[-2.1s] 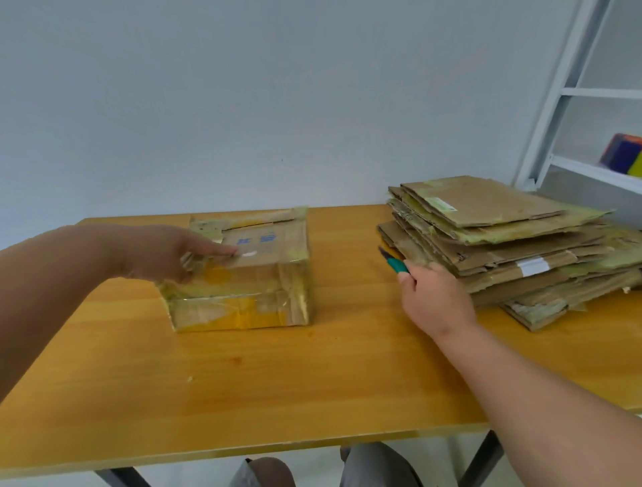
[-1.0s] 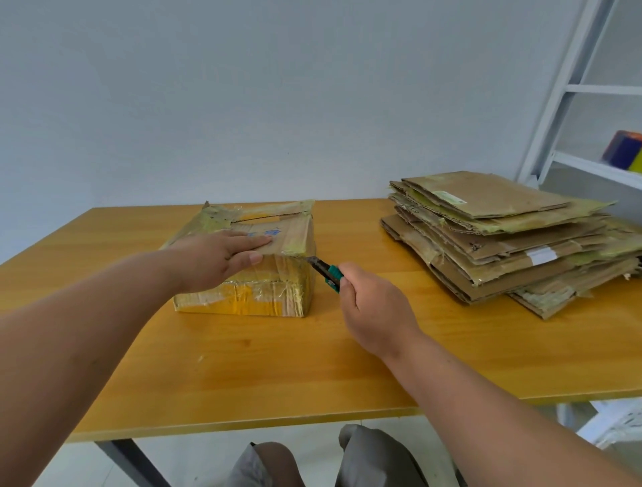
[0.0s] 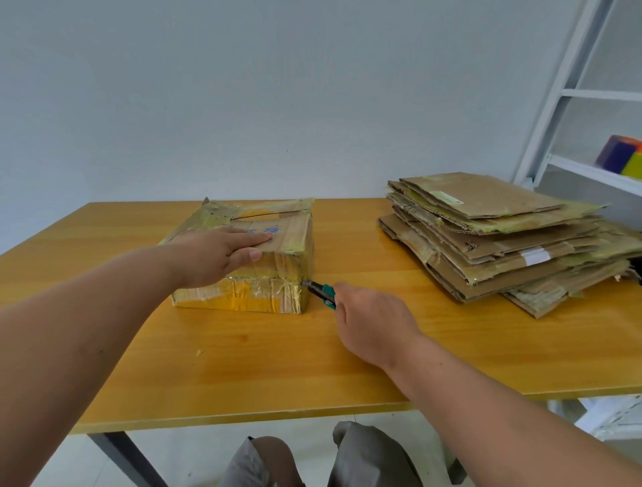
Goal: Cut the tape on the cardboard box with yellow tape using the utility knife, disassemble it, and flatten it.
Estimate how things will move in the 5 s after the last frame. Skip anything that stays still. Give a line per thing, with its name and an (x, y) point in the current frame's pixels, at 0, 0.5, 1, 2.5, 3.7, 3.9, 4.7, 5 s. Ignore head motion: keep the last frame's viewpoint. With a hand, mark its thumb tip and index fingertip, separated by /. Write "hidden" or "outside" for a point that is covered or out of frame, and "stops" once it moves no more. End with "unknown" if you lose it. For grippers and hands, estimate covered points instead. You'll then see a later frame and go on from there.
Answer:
green utility knife: (335, 299) (333, 311) (334, 311) (340, 274) (325, 278) (324, 280) (327, 297) (338, 297)
left hand: (259, 249)/(273, 233) (261, 247)/(274, 232) (265, 243)/(275, 230) (279, 244)/(276, 229) stops
right hand: (339, 294)/(340, 306) (332, 310)/(331, 310) (343, 308)/(338, 318) (336, 273)/(332, 288) (327, 282)/(327, 299) (334, 288)/(329, 299) (333, 305)/(329, 313) (338, 297)/(339, 308)

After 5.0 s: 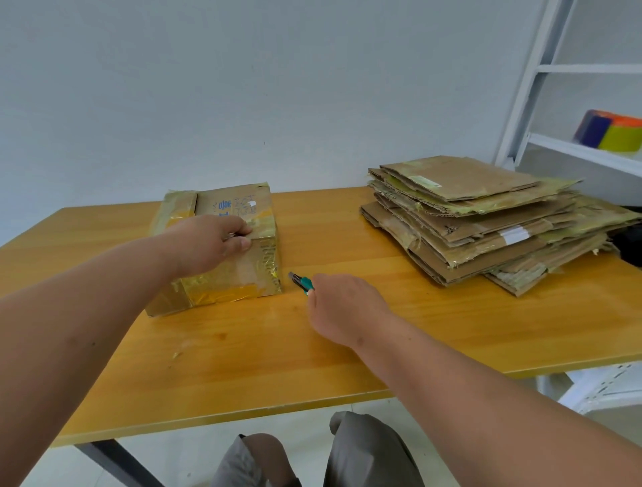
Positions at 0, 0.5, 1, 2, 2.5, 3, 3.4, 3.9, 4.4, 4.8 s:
cardboard box with yellow tape: (217, 248) (216, 247) (215, 248) (234, 241) (232, 238) (234, 237) (234, 238) (235, 237) (235, 228) (239, 225)
green utility knife: (312, 289) (297, 287) (302, 302) (368, 304) stops
left hand: (249, 237)/(251, 230) (249, 236)/(250, 231) (248, 238)/(250, 231) (191, 246)/(212, 232) (229, 249)/(220, 221) (227, 239)/(220, 226) (224, 241)/(221, 226) (224, 236)/(221, 229) (231, 230)/(226, 208) (231, 237)/(225, 198)
right hand: (317, 289)/(318, 300) (304, 290)/(302, 301) (313, 303)/(311, 313) (334, 267)/(330, 240) (286, 241)/(277, 207) (279, 247)/(284, 218) (280, 242)/(287, 223) (281, 245)/(273, 195) (281, 234)/(272, 203) (275, 228)/(277, 210)

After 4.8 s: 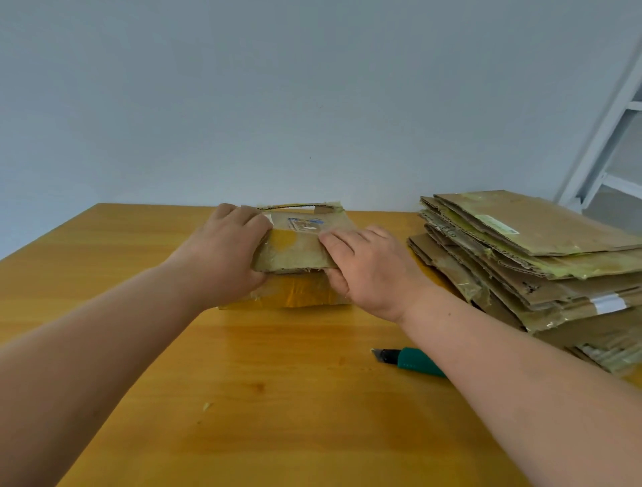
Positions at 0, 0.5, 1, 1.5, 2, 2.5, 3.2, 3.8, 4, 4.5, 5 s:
cardboard box with yellow tape: (289, 257) (288, 256) (294, 259) (310, 266) (307, 271) (302, 248) (299, 239) (300, 231) (308, 232) (300, 245) (300, 251)
left hand: (280, 271)/(276, 225) (253, 242)/(276, 203) (257, 252)/(269, 231) (278, 236)/(270, 260) (269, 221)/(236, 221) (259, 262)/(230, 192) (243, 197)/(222, 212) (236, 213)/(236, 223) (235, 206)/(247, 211) (244, 235)/(228, 205) (226, 235)/(255, 189)
right hand: (330, 266)/(330, 242) (327, 258)/(324, 244) (351, 253)/(355, 233) (332, 260)/(408, 228) (374, 268)/(395, 224) (368, 259)/(364, 225) (372, 244)/(371, 220) (381, 228)/(375, 208) (389, 231)/(386, 215) (390, 240)/(386, 222) (383, 268)/(386, 237)

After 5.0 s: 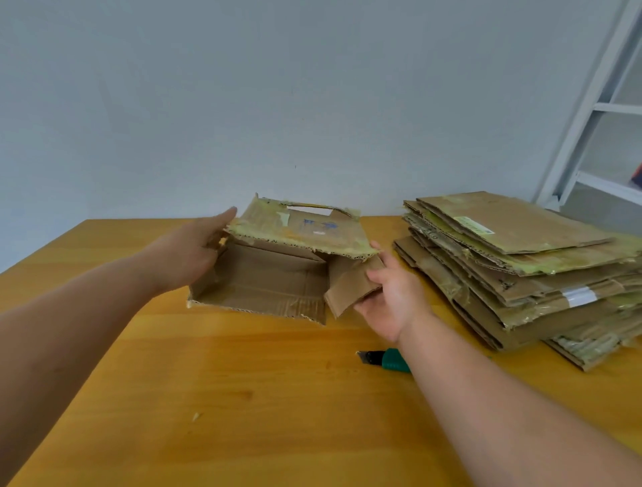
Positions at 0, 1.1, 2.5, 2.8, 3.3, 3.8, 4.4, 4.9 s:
cardboard box with yellow tape: (285, 259) (228, 271) (216, 160) (247, 213) (268, 290) stops
left hand: (211, 247)/(239, 201) (286, 260)/(249, 239) (121, 163)/(149, 151) (212, 258)/(250, 247) (265, 332)/(256, 299) (255, 293)/(258, 272) (271, 288)/(255, 256) (266, 355)/(271, 290)
right hand: (365, 273)/(368, 243) (268, 336)/(258, 301) (329, 239)/(330, 230) (372, 236)/(357, 245) (288, 329)/(295, 300) (287, 281)/(289, 268) (278, 272)/(284, 259) (304, 296)/(321, 275)

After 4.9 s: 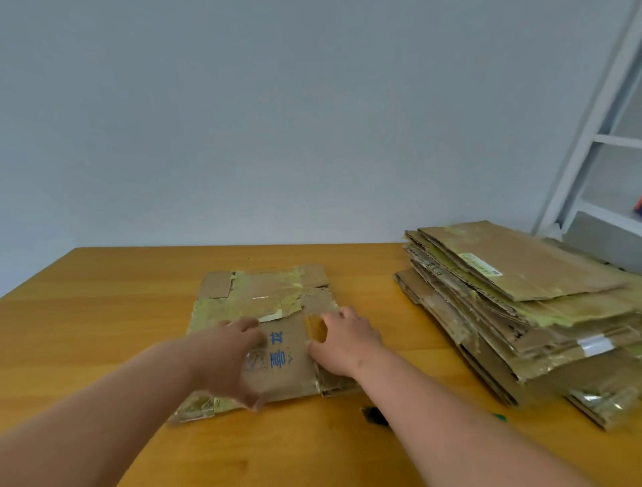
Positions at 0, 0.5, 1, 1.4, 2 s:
cardboard box with yellow tape: (264, 336) (283, 295) (353, 224) (527, 194) (542, 260)
left hand: (263, 414)/(269, 333) (286, 326)/(290, 309) (339, 287)/(356, 238) (492, 243)/(517, 211) (541, 311)/(540, 282)
right hand: (303, 340)/(321, 313) (333, 304)/(347, 300) (433, 241)/(439, 196) (596, 230)/(620, 194) (631, 287)/(619, 254)

